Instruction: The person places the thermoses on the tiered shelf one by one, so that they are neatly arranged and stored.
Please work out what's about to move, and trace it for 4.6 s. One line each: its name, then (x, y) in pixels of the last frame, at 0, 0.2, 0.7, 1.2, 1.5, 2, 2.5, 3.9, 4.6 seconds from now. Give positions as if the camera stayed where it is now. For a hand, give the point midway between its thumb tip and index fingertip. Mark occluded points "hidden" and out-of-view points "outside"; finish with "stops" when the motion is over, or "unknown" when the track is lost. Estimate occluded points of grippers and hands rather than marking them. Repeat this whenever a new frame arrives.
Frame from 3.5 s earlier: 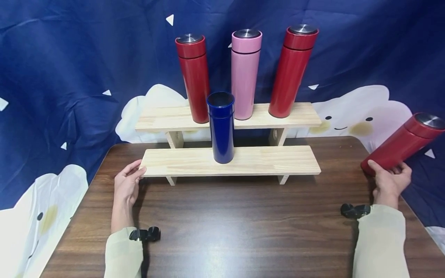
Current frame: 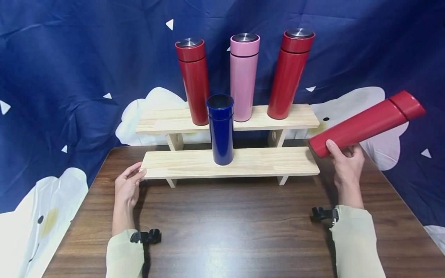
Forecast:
red thermos with steel-topped lid: (367, 124) (364, 124) (356, 122) (346, 121) (342, 119) (331, 120) (321, 120) (282, 122) (271, 124)
right hand: (339, 140) (336, 139) (330, 138) (323, 136) (318, 137) (310, 138) (302, 138) (277, 139) (269, 141)

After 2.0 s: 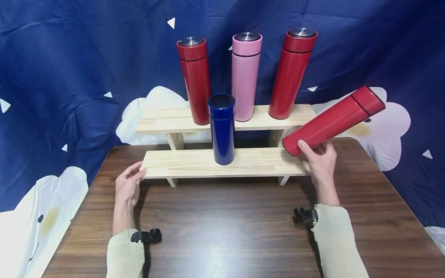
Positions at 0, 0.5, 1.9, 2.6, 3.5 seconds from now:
red thermos with steel-topped lid: (333, 120) (323, 120) (284, 122) (273, 124) hidden
right hand: (311, 138) (303, 138) (278, 139) (271, 141) unknown

